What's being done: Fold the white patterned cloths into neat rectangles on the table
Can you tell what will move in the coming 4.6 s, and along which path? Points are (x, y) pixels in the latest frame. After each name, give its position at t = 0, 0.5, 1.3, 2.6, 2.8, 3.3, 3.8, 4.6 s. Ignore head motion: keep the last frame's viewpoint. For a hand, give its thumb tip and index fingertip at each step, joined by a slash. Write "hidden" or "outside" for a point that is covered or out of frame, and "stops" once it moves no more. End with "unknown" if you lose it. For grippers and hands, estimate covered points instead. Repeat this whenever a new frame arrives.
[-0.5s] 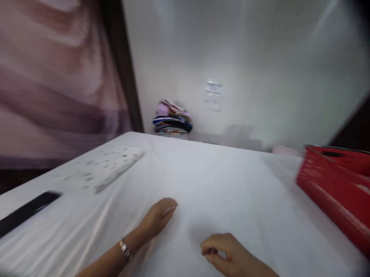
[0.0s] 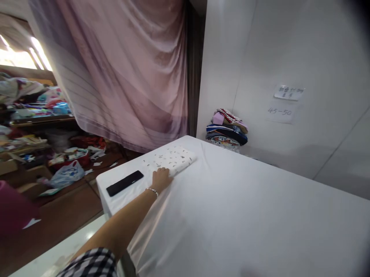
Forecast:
white patterned cloth: (169, 160) (210, 181) (280, 267) (282, 261) (289, 270) (297, 276) outside outside
left hand: (171, 177)/(169, 173) (230, 203)/(227, 200) (229, 214)/(223, 207) (206, 175)/(204, 173) (227, 190)/(225, 186) (320, 271)/(300, 236) (298, 265)/(284, 271) (213, 206)/(223, 201)

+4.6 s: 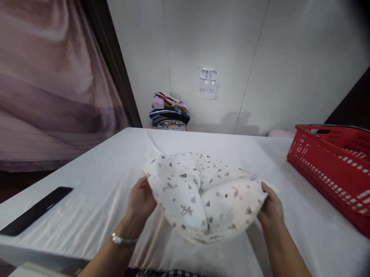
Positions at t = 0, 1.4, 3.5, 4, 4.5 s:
white patterned cloth: (202, 196) (197, 159) (168, 163) (199, 181) (186, 184)
left hand: (155, 175)/(163, 169) (149, 165)/(150, 167) (148, 169)/(154, 168) (130, 164)/(135, 165) (116, 145)/(111, 143)
right hand: (257, 183)/(251, 180) (243, 180)/(243, 179) unknown

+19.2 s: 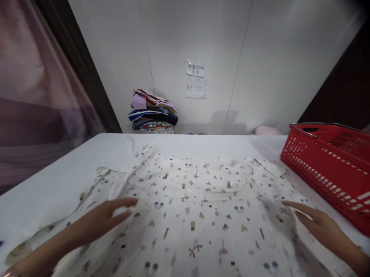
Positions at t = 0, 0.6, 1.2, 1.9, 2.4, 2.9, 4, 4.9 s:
white patterned cloth: (191, 215) (196, 205) (196, 202) (195, 201) (200, 195) (201, 197) (176, 224) (168, 221)
left hand: (130, 215)/(137, 207) (183, 163)/(182, 161) (178, 158)/(178, 157) (181, 159)/(184, 157) (182, 152)/(180, 152) unknown
right hand: (296, 214)/(284, 206) (234, 165)/(229, 165) (233, 157)/(232, 158) (230, 157)/(230, 158) (229, 158)/(229, 156) (255, 167)/(257, 160) (227, 219)/(224, 199) (208, 227)/(208, 212)

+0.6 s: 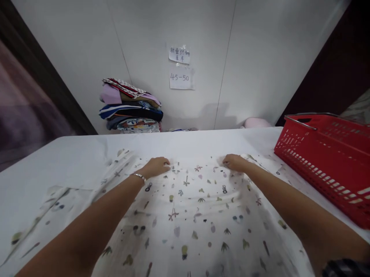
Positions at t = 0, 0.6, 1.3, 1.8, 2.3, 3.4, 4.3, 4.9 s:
white patterned cloth: (188, 215) (188, 212) (187, 210) (192, 202) (194, 204) (161, 257) (150, 256) (152, 256)
left hand: (169, 168)/(169, 165) (163, 163)/(163, 161) (168, 163)/(171, 159) (168, 155)/(166, 154) unknown
right hand: (228, 165)/(222, 165) (227, 156)/(226, 157) (224, 155)/(223, 157) (222, 157)/(222, 154) (250, 164)/(251, 156) (228, 244)/(221, 214) (204, 260)/(203, 237) (205, 267)/(201, 250)

